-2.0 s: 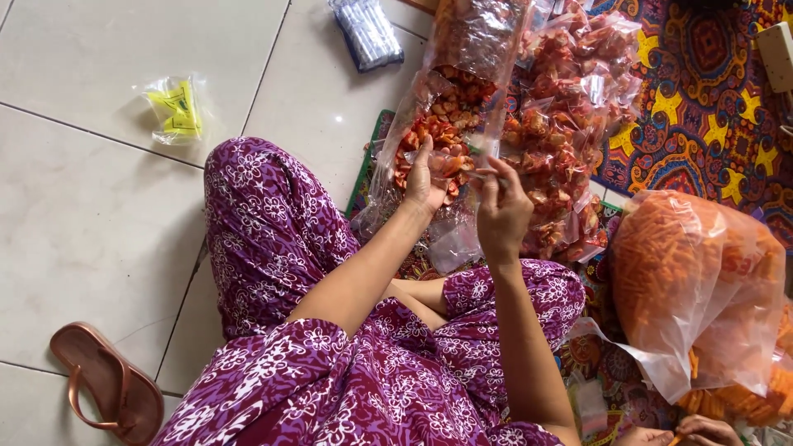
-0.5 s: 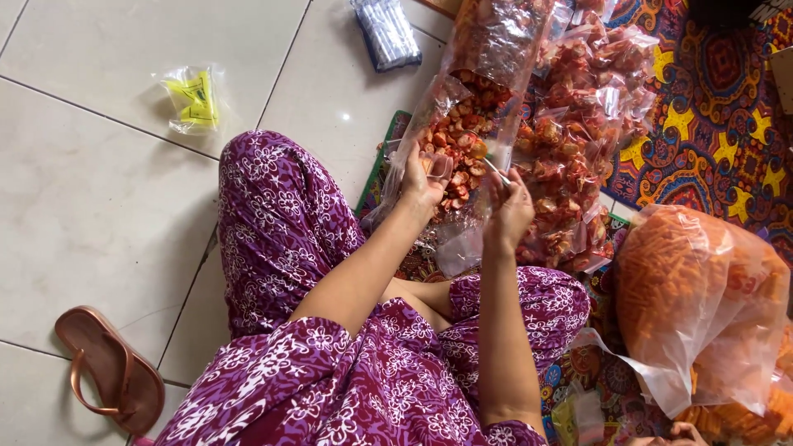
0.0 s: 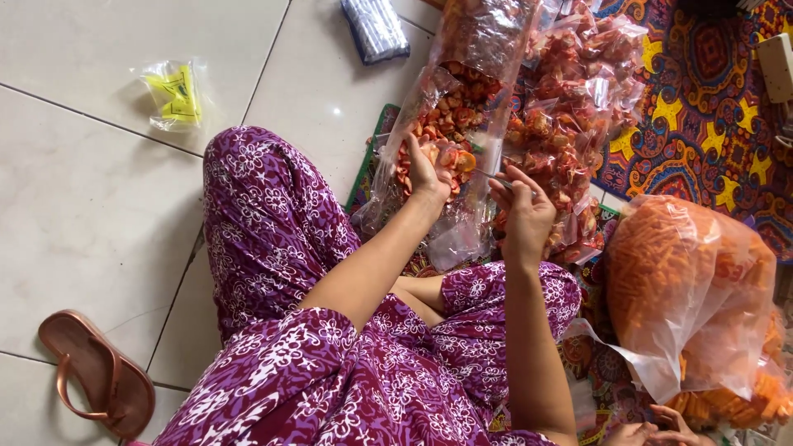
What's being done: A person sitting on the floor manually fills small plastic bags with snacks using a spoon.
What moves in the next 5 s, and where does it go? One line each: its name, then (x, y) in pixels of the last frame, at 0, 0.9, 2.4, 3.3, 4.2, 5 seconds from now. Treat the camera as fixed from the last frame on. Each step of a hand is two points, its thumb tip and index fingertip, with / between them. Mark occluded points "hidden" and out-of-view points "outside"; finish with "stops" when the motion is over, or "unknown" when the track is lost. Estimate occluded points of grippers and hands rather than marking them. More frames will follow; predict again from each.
metal spoon: (478, 171) (466, 160) (449, 174) (454, 194) stops
small clear plastic snack bag: (441, 161) (415, 177) (449, 165) (439, 169) (441, 170) (451, 180)
left hand: (403, 133)/(425, 140) (390, 154)/(405, 154) (427, 150)/(452, 158) (427, 150)/(430, 149) (418, 152)/(418, 141) (443, 139)/(448, 132)
right hand: (514, 184)/(512, 169) (480, 184)/(482, 169) (469, 199)/(461, 182) (444, 227)/(450, 210) (461, 173)/(463, 174) (461, 172)/(464, 169)

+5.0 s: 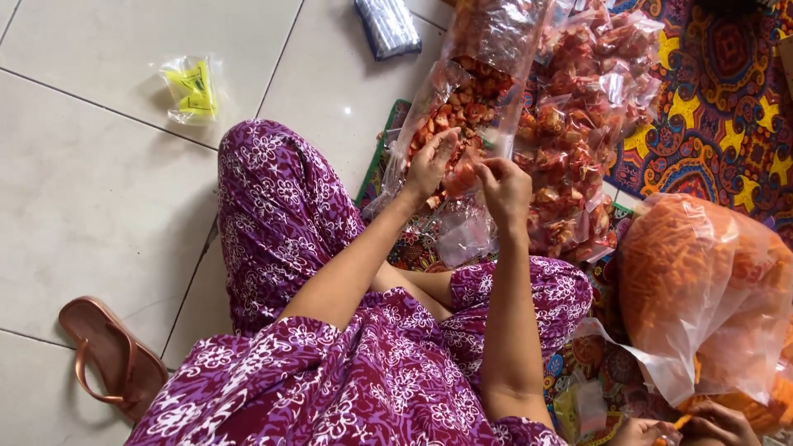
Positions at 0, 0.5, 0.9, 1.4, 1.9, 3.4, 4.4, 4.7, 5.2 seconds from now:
small clear plastic snack bag: (461, 176) (456, 186) (439, 217) stops
left hand: (454, 134)/(459, 128) (462, 188)/(460, 183) (450, 194)/(447, 193) (456, 195)/(454, 193) (458, 199)/(456, 198) (454, 192)/(452, 191) (453, 190)/(451, 190) (458, 196)/(454, 195) (451, 193)/(451, 193)
right hand: (472, 167)/(474, 165) (471, 181)/(467, 173) (447, 210)/(451, 199) (467, 207)/(464, 202) (468, 205)/(467, 206) (464, 200)/(462, 197) (461, 198)/(460, 198) (453, 199)/(454, 198) (451, 199)/(447, 201)

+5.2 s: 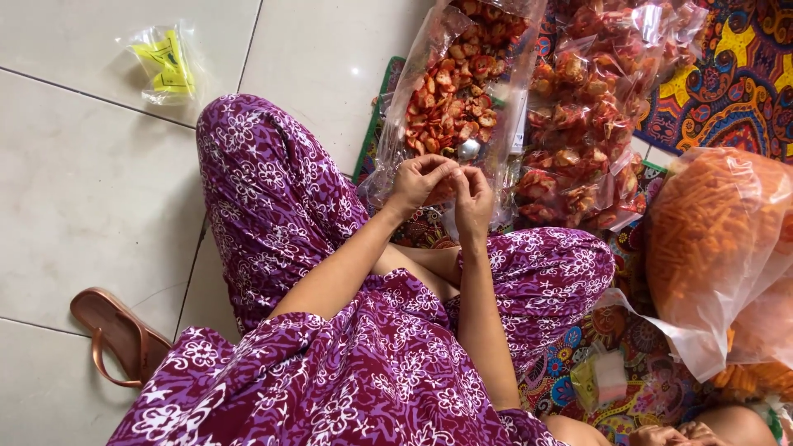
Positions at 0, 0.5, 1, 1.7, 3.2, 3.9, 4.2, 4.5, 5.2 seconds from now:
small clear plastic snack bag: (445, 185) (440, 180) (444, 188) (440, 188) (657, 196) (627, 195) (636, 207) stops
left hand: (454, 160)/(453, 160) (442, 149)/(443, 157) (460, 164)/(456, 162) (440, 156)/(439, 160) (449, 164)/(454, 143) (430, 168)/(451, 144) (435, 171)/(454, 146) stops
right hand: (452, 168)/(448, 171) (451, 184)/(447, 191) (461, 170)/(453, 175) (447, 195)/(448, 200) (643, 206)/(649, 206) (623, 207)/(626, 190) (526, 153)/(527, 138) (580, 140)/(589, 120) (489, 210)/(499, 206)

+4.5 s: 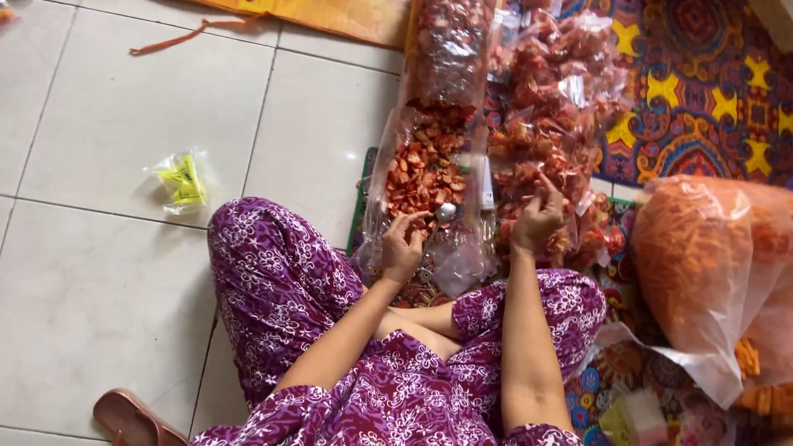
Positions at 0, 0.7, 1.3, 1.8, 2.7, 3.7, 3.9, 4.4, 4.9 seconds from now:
small clear plastic snack bag: hidden (466, 265) (529, 236) (446, 248) (460, 255) (427, 253) (429, 250) (436, 222) (432, 233)
left hand: (415, 234)/(429, 215) (418, 231)/(433, 213) (423, 227)/(428, 215) (431, 228)/(423, 211) (443, 258)/(443, 246) (424, 260)/(427, 263) (425, 259)/(427, 261) (435, 238)/(432, 238) (428, 238)/(432, 245)
right hand: (540, 191)/(543, 174) (479, 264)/(488, 259) (534, 246)/(537, 242) (450, 243)/(442, 235) (465, 252)/(491, 235) (430, 270)/(456, 238) (428, 266)/(450, 232) (436, 238)/(455, 213) (433, 245)/(452, 228)

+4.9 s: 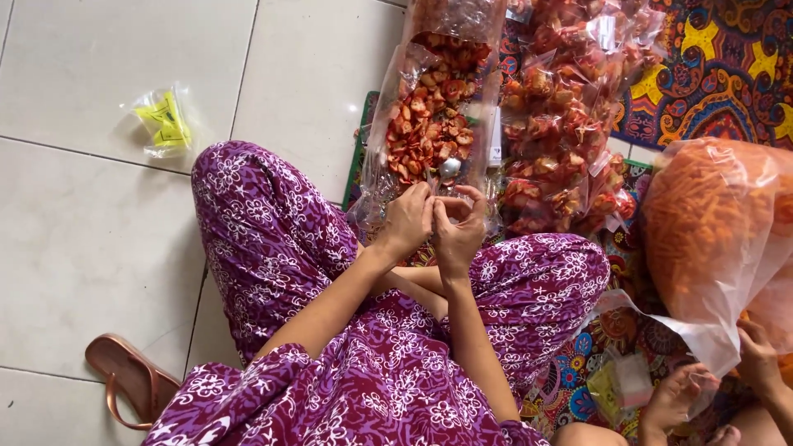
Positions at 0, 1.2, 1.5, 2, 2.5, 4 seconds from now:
metal spoon: (450, 170) (450, 170) (450, 170) (450, 170) (442, 179) (453, 135)
small clear plastic snack bag: (434, 190) (425, 199) (422, 210) (409, 215) (403, 206) (404, 204)
left hand: (429, 195)/(433, 203) (426, 178)/(438, 171) (406, 174)/(417, 179) (409, 188)/(406, 184) (399, 178)/(411, 174) (403, 178)/(411, 174)
right hand: (434, 202)/(455, 185) (431, 223)/(422, 211) (416, 228)/(414, 211) (459, 216)/(454, 203) (418, 212)/(419, 209) (479, 138)/(480, 124)

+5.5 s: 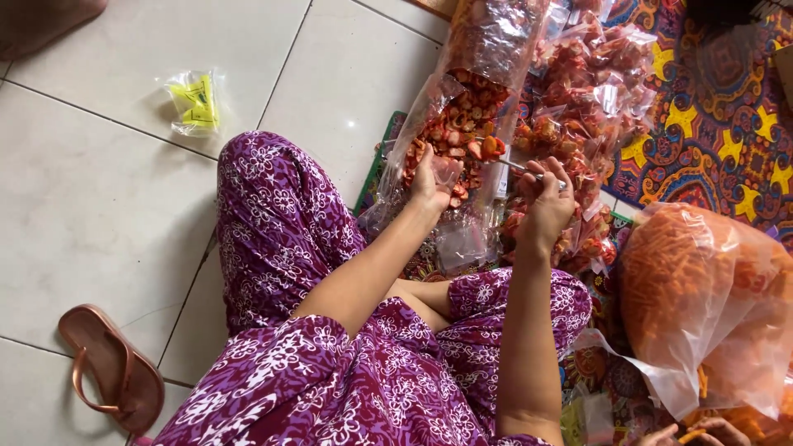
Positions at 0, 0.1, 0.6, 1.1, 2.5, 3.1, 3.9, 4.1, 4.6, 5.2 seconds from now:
metal spoon: (508, 162) (505, 169) (486, 170) (484, 151) (496, 167) (467, 179) (466, 166) (466, 163) (452, 161) (495, 162)
small clear plastic snack bag: (445, 172) (445, 167) (447, 172) (428, 198) (443, 168) (447, 171) (428, 180) (429, 183) (426, 182) (444, 164)
left hand: (426, 143)/(437, 164) (425, 140)/(439, 161) (426, 148)/(437, 166) (418, 174)/(409, 185) (423, 142)/(432, 160) (422, 145)/(449, 156) (406, 151)/(423, 170) (409, 156)/(421, 175) (406, 155)/(416, 175) (425, 137)/(435, 152)
right hand: (547, 174)/(554, 162) (546, 178)/(552, 163) (516, 186)/(513, 169) (495, 159)/(499, 145) (542, 182)/(539, 165) (495, 200)/(482, 186) (477, 176)/(481, 161) (480, 172)/(482, 158) (470, 169)/(473, 159) (545, 170)/(543, 154)

